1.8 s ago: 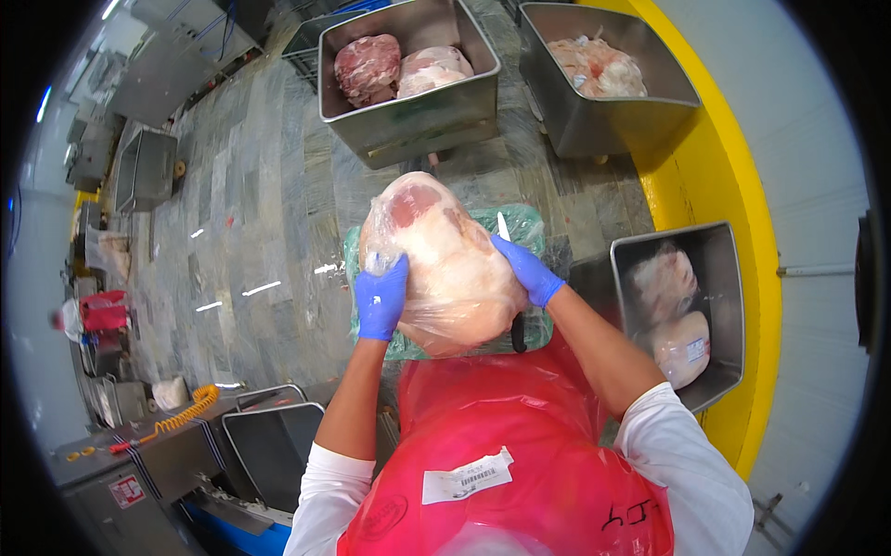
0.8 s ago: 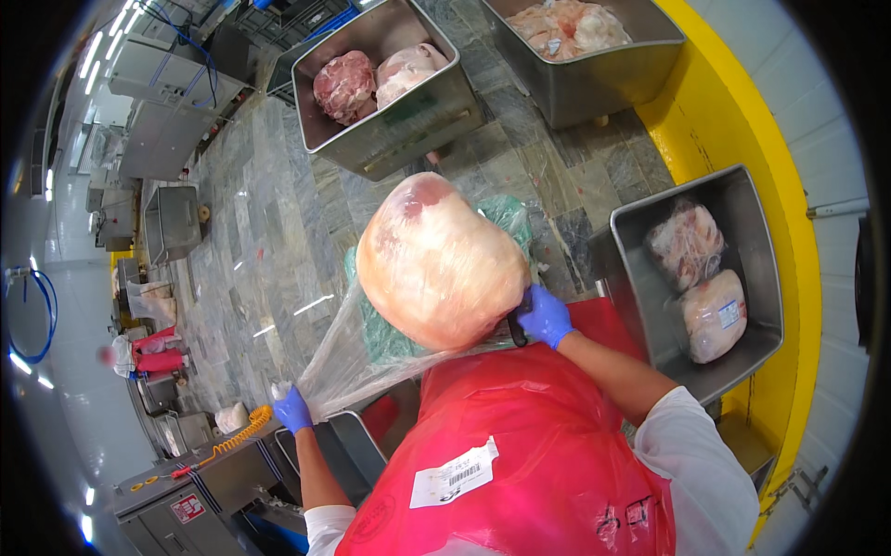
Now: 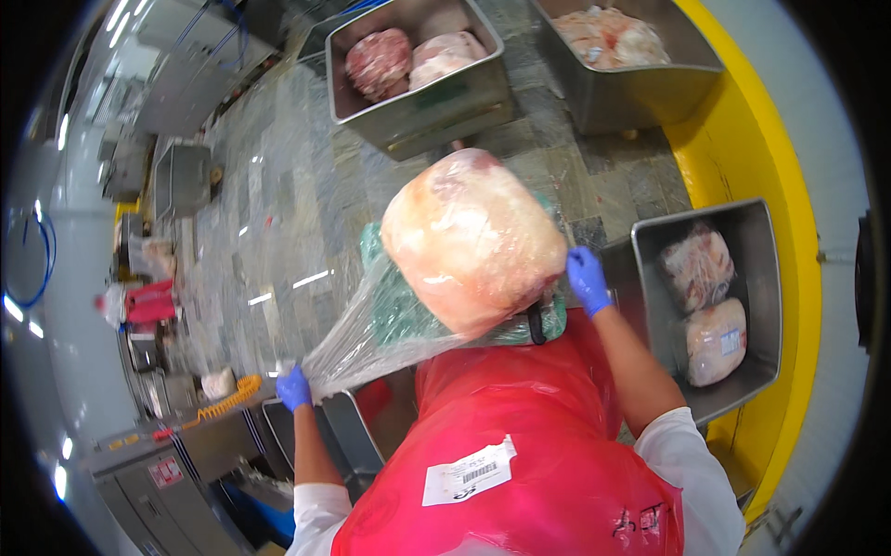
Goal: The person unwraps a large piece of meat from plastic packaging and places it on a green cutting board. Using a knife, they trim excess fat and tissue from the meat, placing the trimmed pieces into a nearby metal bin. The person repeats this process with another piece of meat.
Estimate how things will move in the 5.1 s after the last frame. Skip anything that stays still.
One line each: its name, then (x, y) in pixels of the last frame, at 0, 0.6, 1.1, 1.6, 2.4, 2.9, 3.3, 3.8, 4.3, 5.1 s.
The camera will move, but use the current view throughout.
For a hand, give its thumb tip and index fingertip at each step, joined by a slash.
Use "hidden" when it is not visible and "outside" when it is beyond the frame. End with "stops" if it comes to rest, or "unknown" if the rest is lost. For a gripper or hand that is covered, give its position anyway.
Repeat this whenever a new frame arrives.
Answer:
large piece of raw pork: (473, 243) (486, 239) (462, 265) (373, 321) (438, 280) (479, 259) (513, 247) (474, 254) (488, 248) (482, 253)
clear plastic meat wrapping: (355, 341) (396, 288) (387, 300) (316, 326) (373, 296) (351, 321) (418, 302) (411, 297) (419, 289) (389, 318)
left hand: (293, 366)/(290, 367) (441, 263)/(458, 252) (408, 286)/(426, 274) (316, 326)/(329, 323) (362, 293)/(348, 292) (292, 326)/(280, 325) (412, 248)/(398, 242) (383, 305)/(377, 302) (382, 279)/(385, 277) (414, 272)/(415, 272)
right hand: (567, 257)/(566, 255) (529, 169)/(511, 187) (499, 214)/(498, 217) (425, 287)/(416, 296) (497, 259)/(487, 250) (528, 241)/(534, 219) (569, 222)/(570, 208) (504, 241)/(497, 201) (426, 146)/(435, 143) (512, 357)/(491, 347)

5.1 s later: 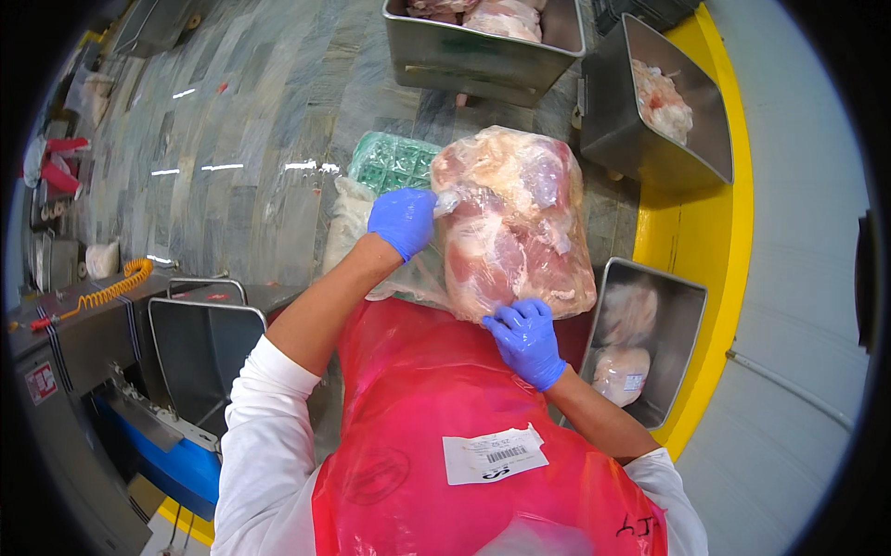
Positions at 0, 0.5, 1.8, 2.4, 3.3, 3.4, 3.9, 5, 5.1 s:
large piece of raw pork: (512, 225) (506, 229) (335, 277) (348, 254) (497, 192) (495, 191) (505, 198) (356, 271) (367, 269)
clear plastic meat wrapping: (376, 250) (378, 233) (262, 276) (286, 255) (372, 223) (385, 215) (391, 208) (259, 276) (268, 269)
left hand: (425, 211)/(423, 210) (425, 215)/(427, 216) (265, 283)/(276, 275) (291, 266)/(306, 259) (333, 218)/(337, 221) (392, 220)/(394, 222) (425, 198)/(442, 193) (267, 267)/(281, 263) (282, 259)/(297, 255)
right hand: (500, 337)/(488, 322) (593, 268)/(591, 271) (366, 239)/(397, 217) (385, 247)/(412, 219) (557, 183)/(548, 166) (564, 175)/(548, 166) (573, 169)/(548, 176) (417, 215)/(412, 217) (431, 206)/(425, 213)

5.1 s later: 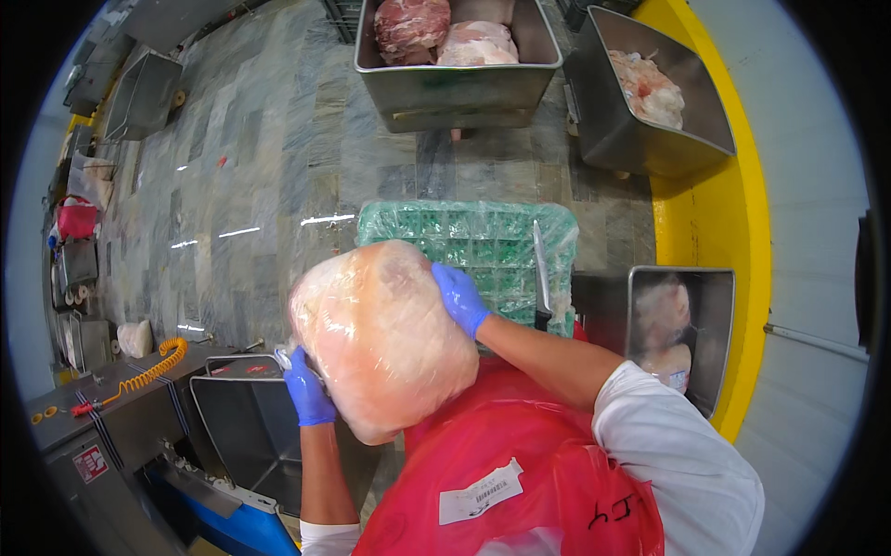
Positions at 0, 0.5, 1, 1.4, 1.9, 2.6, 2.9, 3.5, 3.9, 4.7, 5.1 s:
large piece of raw pork: (383, 339) (445, 310) (503, 275) (500, 265) (509, 256) (507, 259) (497, 260) (474, 255) (461, 254) (468, 251) (472, 258)
clear plastic meat wrapping: (290, 354) (380, 282) (332, 302) (280, 334) (325, 324) (413, 308) (363, 266) (355, 329) (362, 340) (368, 307) (418, 213)
left hand: (300, 344)/(314, 336) (420, 293)/(412, 283) (182, 357)/(183, 345) (85, 417)/(89, 402) (214, 329)/(214, 321) (434, 250)/(432, 234) (304, 244)/(306, 232) (288, 362)/(285, 343) (320, 365)/(324, 348) (371, 242)/(358, 219) (425, 191)/(420, 175)
right hand: (435, 266)/(432, 270) (487, 270)/(483, 251) (551, 265)/(540, 231) (556, 256)/(545, 235) (577, 245)/(565, 237) (568, 240)/(559, 226) (543, 222)/(540, 196) (519, 179)/(522, 166) (487, 263)/(491, 212) (456, 193)/(462, 193) (463, 209)/(461, 200)

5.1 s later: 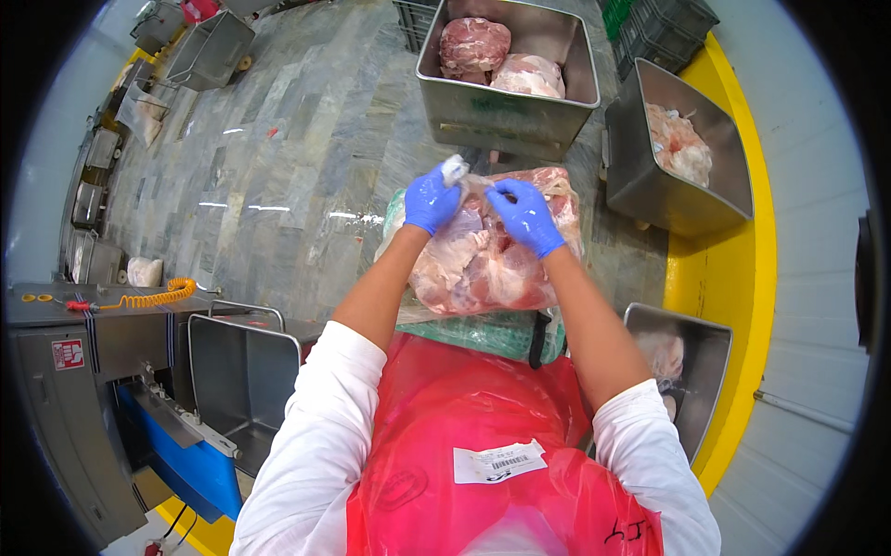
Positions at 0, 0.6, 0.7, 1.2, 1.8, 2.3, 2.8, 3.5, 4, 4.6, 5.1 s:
large piece of raw pork: (490, 250) (495, 242) (496, 248) (496, 248) (496, 248) (496, 248) (493, 269) (494, 264) (479, 286) (479, 283) (487, 281)
clear plastic meat wrapping: (452, 202) (460, 224) (439, 232) (387, 272) (411, 293) (477, 310) (467, 325) (443, 325) (379, 332) (392, 325) (393, 310)
left hand: (462, 186)/(460, 172) (435, 203)/(425, 187) (420, 220)/(412, 204) (312, 263)/(302, 248) (460, 313)/(450, 284) (467, 365)/(477, 334) (431, 334)/(442, 316) (356, 306)/(354, 292) (328, 348)/(335, 338) (458, 355)/(468, 325) (446, 348)/(451, 316)
right hand: (491, 203)/(491, 196) (535, 254)/(536, 243) (563, 240)/(566, 234) (602, 250)/(602, 260) (567, 307)/(572, 320) (467, 354)/(469, 345) (545, 333)/(554, 334) (554, 374)/(562, 375) (519, 289)/(520, 277) (540, 293)/(557, 293) (513, 343)/(517, 341)

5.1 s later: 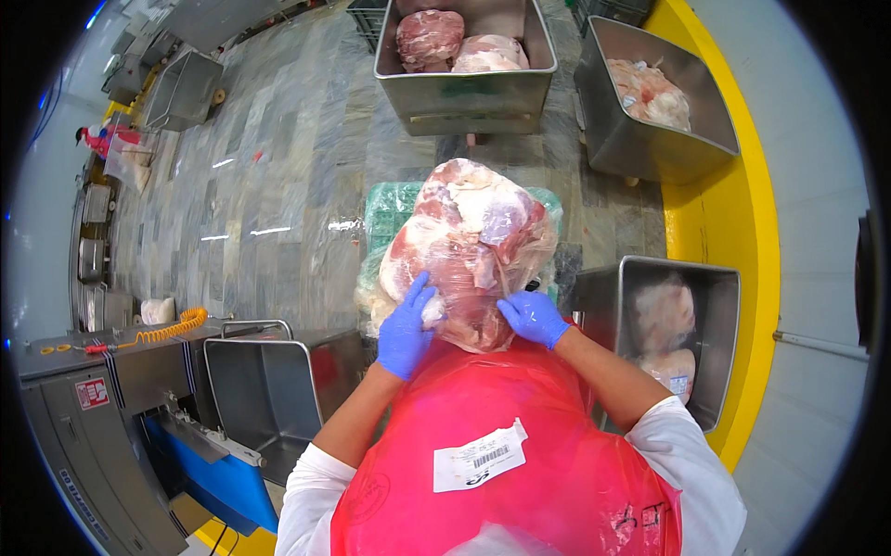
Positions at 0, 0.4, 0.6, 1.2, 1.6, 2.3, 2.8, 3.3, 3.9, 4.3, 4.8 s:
clear plastic meat wrapping: (379, 295) (438, 297) (448, 287) (440, 290) (415, 303) (422, 297) (365, 296) stops
black-handled knife: (532, 286) (532, 286) (532, 286) (532, 286) (532, 286) (528, 294) (592, 253) (547, 237) (549, 233) (558, 257) (542, 258)
left hand: (435, 323)/(433, 290) (425, 317)/(424, 289) (417, 315)/(419, 286) (399, 311)/(400, 276) (394, 305)/(395, 285) (421, 296)/(411, 270) (427, 279)/(411, 254) (412, 248)/(390, 231) (413, 253)/(391, 235) (406, 246)/(378, 231) (407, 239)/(387, 225)
right hand: (503, 310)/(508, 308) (537, 245)/(538, 224) (515, 301)/(514, 294) (478, 326)/(475, 324) (447, 347)/(439, 323) (520, 305)/(536, 297) (602, 301)/(611, 287) (606, 269)/(584, 242) (605, 268)/(577, 241) (580, 301)/(577, 274) (551, 305)/(558, 279)

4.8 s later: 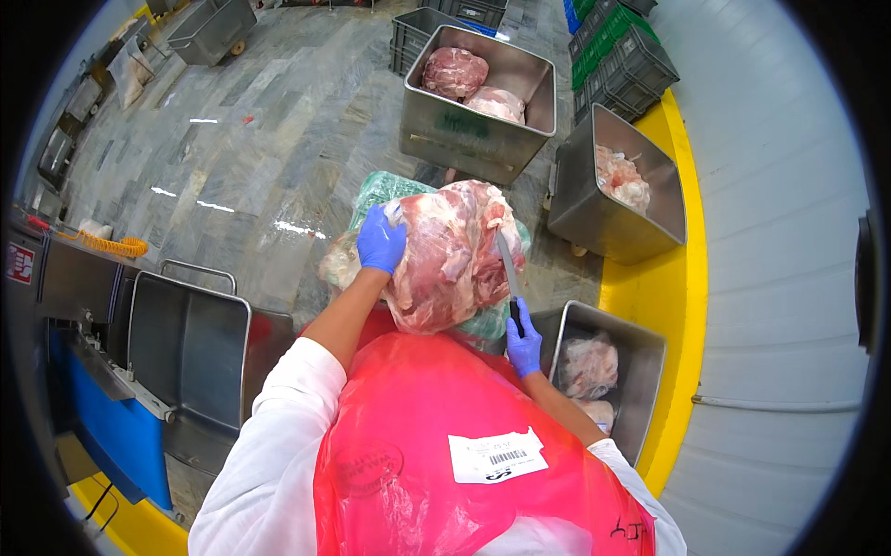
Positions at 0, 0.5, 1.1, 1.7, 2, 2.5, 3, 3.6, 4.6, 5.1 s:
large piece of raw pork: (450, 254) (450, 254) (441, 244) (433, 245) (443, 242) (446, 243) (437, 245) (438, 242) (452, 249) (451, 250)
clear plastic meat wrapping: (343, 260) (342, 260) (345, 263) (344, 265) (352, 254) (352, 255) (341, 260) (346, 252) (422, 269) (359, 258)
black-handled knife: (511, 278) (546, 305) (553, 268) (540, 242) (551, 271) (553, 297) (542, 272) (530, 294) (529, 297) (544, 311)
left hand: (403, 224)/(387, 208) (396, 224)/(387, 207) (439, 304)/(458, 300) (457, 307)/(462, 303) (442, 302)/(456, 293) (424, 307)/(449, 288) (429, 309)/(449, 293) (429, 311)/(443, 297) (420, 279)/(433, 269) (427, 282)/(449, 265)
right hand: (510, 320)/(521, 298) (562, 351)/(569, 324) (590, 299)/(578, 278) (585, 258)/(570, 246) (585, 313)/(575, 286) (597, 346)/(589, 315) (586, 301)/(572, 277) (554, 339)/(552, 313) (508, 342)/(515, 321) (562, 364)/(562, 338)

